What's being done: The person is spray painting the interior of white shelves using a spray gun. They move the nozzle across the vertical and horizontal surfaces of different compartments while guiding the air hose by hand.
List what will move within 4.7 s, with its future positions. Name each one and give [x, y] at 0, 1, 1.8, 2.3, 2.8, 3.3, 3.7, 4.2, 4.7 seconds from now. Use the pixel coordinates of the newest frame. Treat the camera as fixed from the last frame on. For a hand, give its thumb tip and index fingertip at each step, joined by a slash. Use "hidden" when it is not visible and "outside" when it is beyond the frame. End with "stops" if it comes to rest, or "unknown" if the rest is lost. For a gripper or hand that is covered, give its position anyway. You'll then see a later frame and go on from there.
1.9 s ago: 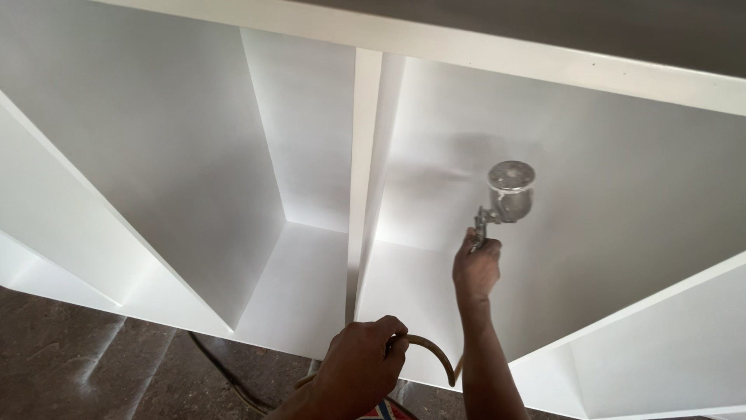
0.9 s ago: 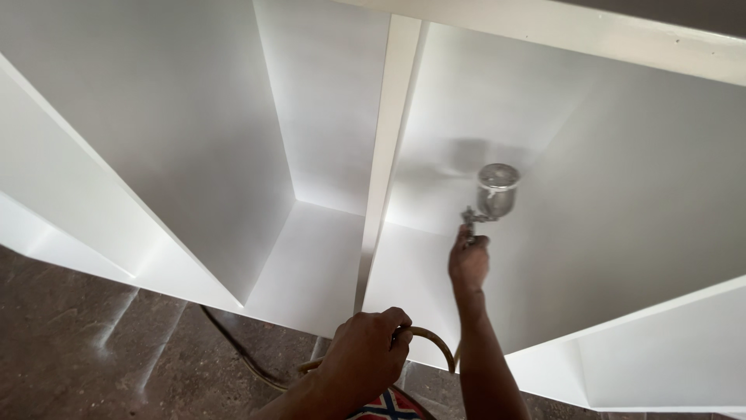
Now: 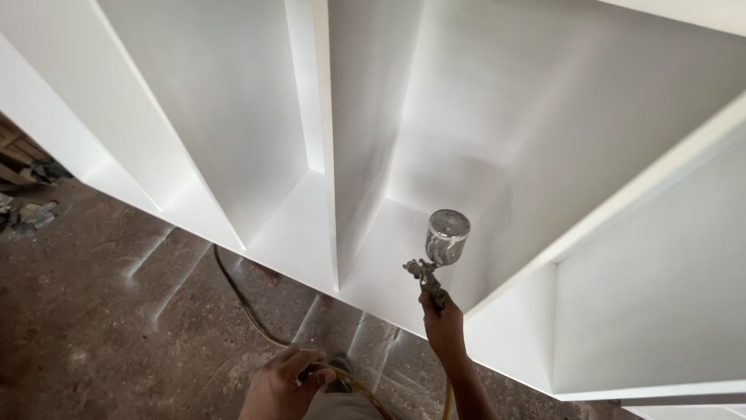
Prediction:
metal spray gun with paint cup: [437, 260] [442, 250] [427, 255] [508, 106] [447, 154] [425, 183] [475, 90] [428, 178] [437, 201]
yellow-brown air hose: [361, 388] outside [378, 417] [362, 342] [387, 307] [391, 310] [403, 306] [414, 329] [425, 358]
left hand: [329, 376]/[322, 358] outside [332, 417]/[324, 402] [300, 358]/[296, 344] [348, 318]/[342, 314] [368, 319]/[363, 313] [360, 312]/[354, 305] [377, 321]/[371, 318] [404, 310]/[404, 308]
right hand: [423, 295]/[423, 300] [446, 298]/[431, 302] [427, 293]/[418, 297] [484, 152]/[458, 150] [433, 170]/[423, 187] [412, 190]/[404, 200] [469, 134]/[442, 148] [424, 209]/[419, 225] [429, 256]/[422, 258]

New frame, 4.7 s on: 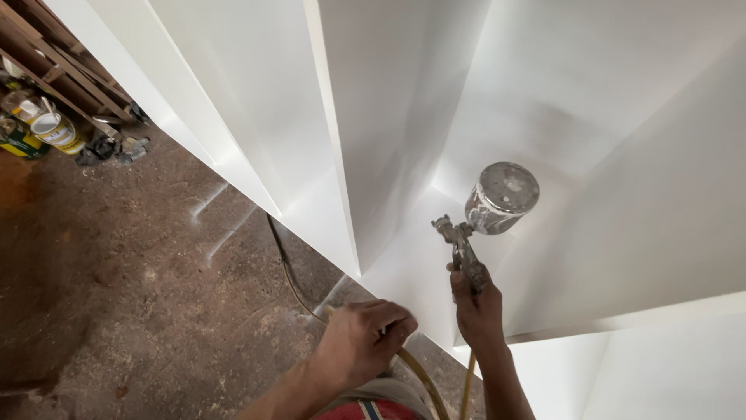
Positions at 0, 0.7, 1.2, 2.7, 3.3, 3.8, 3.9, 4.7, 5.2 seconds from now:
metal spray gun with paint cup: [478, 223] [432, 268] [503, 197] [446, 258] [410, 253] [489, 186] [493, 173] [554, 59] [525, 88]
yellow-brown air hose: [421, 373] [444, 376] [399, 364] [390, 345] [401, 397] [356, 361] [349, 357] [416, 328] [423, 315]
left hand: [412, 323]/[413, 321] [450, 327]/[461, 320] [391, 299]/[392, 295] [386, 249]/[390, 267] [425, 334]/[445, 312] [350, 265]/[351, 261] [329, 257]/[327, 255] [363, 332]/[353, 314] [373, 300]/[366, 288]
right hand: [456, 275]/[451, 275] [439, 337]/[434, 327] [484, 251]/[466, 247] [436, 324]/[433, 302] [420, 324]/[413, 295] [485, 272]/[458, 235] [499, 263]/[459, 223] [561, 78]/[526, 102] [535, 136]/[488, 139]

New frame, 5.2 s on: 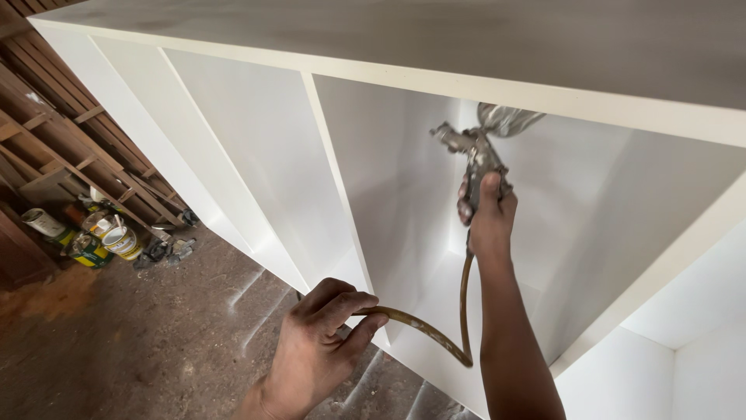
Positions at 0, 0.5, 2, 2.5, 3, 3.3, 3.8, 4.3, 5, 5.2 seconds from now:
metal spray gun with paint cup: [484, 142] [464, 160] [438, 255] [408, 257] [474, 159] [502, 128] [487, 127] [493, 133] [513, 138] [520, 134]
yellow-brown air hose: [424, 328] [429, 332] [451, 375] [435, 383] [409, 353] [409, 338] [405, 304] [404, 338] [413, 349] [417, 344]
left hand: [380, 318]/[374, 307] [390, 318]/[386, 309] [456, 326]/[455, 306] [440, 337]/[452, 302] [383, 288]/[377, 252] [364, 279]/[360, 251] [358, 276]/[356, 253] [360, 277]/[360, 260] [379, 291]/[380, 279] [378, 291]/[379, 279]
right hand: [496, 174]/[468, 184] [491, 212]/[452, 204] [442, 329]/[434, 311] [424, 328]/[412, 304] [504, 222]/[461, 192] [531, 148]/[482, 153] [527, 100]/[504, 112] [528, 134]/[475, 135] [535, 151]/[490, 160] [536, 129]/[504, 149]

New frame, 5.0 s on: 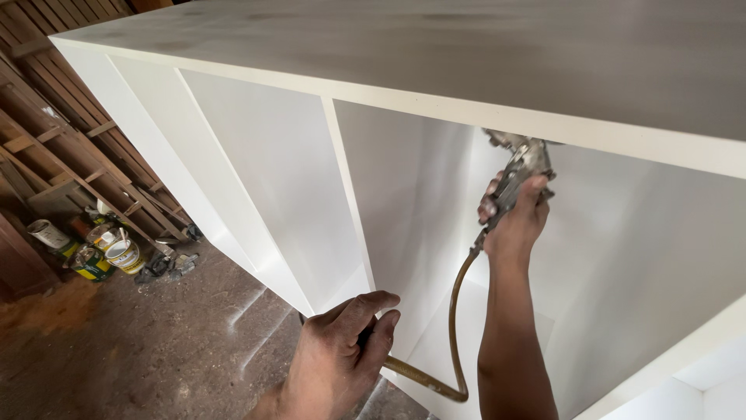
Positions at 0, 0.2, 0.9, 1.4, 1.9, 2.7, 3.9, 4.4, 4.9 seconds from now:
metal spray gun with paint cup: [526, 161] [533, 157] [473, 212] [489, 194] [512, 171] [477, 201] [495, 213] [500, 205] [499, 231]
yellow-brown air hose: [425, 380] [430, 374] [428, 395] [432, 397] [436, 392] [425, 397] [456, 398] [455, 386] [459, 401]
left hand: [390, 317]/[391, 304] [389, 317]/[390, 304] [410, 324]/[411, 311] [410, 323]/[411, 310] [394, 321]/[395, 309] [405, 329]/[405, 322] [433, 386]/[415, 373] [422, 374]/[412, 367] [432, 386]/[422, 378]
right hand: [549, 176]/[503, 183] [550, 153]/[517, 171] [502, 280]/[466, 258] [513, 262]/[472, 236] [553, 164]/[502, 170] [497, 266]/[464, 240] [497, 260]/[485, 266] [501, 241]/[489, 249] [494, 273]/[489, 284]

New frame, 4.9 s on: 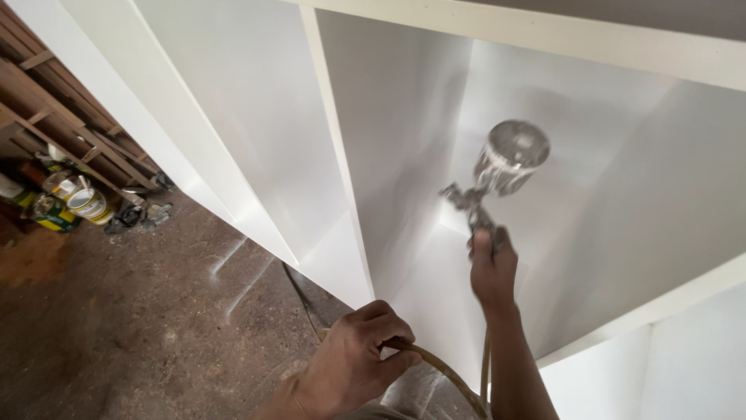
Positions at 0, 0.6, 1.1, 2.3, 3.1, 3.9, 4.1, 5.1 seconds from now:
metal spray gun with paint cup: [488, 187] [480, 186] [473, 198] [482, 188] [438, 259] [514, 183] [471, 220] [503, 205]
yellow-brown air hose: [445, 370] [440, 366] [441, 369] [432, 364] [441, 400] [439, 361] [442, 377] [436, 365]
left hand: [417, 356]/[406, 349] [406, 348]/[398, 343] [410, 358]/[400, 353] [402, 365]/[394, 357] [406, 375]/[393, 370] [403, 374]/[397, 365] [406, 372]/[398, 364] [402, 372]/[392, 370]
right hand: [481, 232]/[475, 242] [480, 223]/[472, 235] [468, 234]/[465, 245] [470, 214]/[473, 227] [448, 298]/[449, 312] [495, 203]/[497, 219] [467, 251]/[470, 263] [489, 222]/[491, 236]

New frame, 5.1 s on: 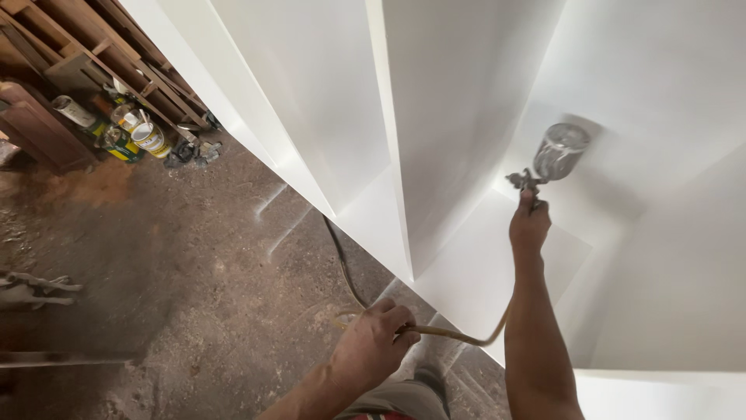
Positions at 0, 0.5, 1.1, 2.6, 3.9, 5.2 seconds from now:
metal spray gun with paint cup: [543, 174] [446, 251] [528, 178] [470, 233] [559, 140] [469, 285]
yellow-brown air hose: [453, 335] [452, 370] [448, 336] [447, 353] [451, 333] [390, 414]
left hand: [418, 337]/[408, 334] [422, 350]/[410, 347] [416, 342]/[406, 338] [418, 346]/[409, 338] [418, 347]/[408, 338] [353, 389]/[349, 380]
right hand: [525, 191]/[523, 206] [454, 285]/[455, 295] [513, 199]/[514, 214] [464, 255]/[469, 270] [531, 173]/[526, 181] [460, 324]/[454, 331]

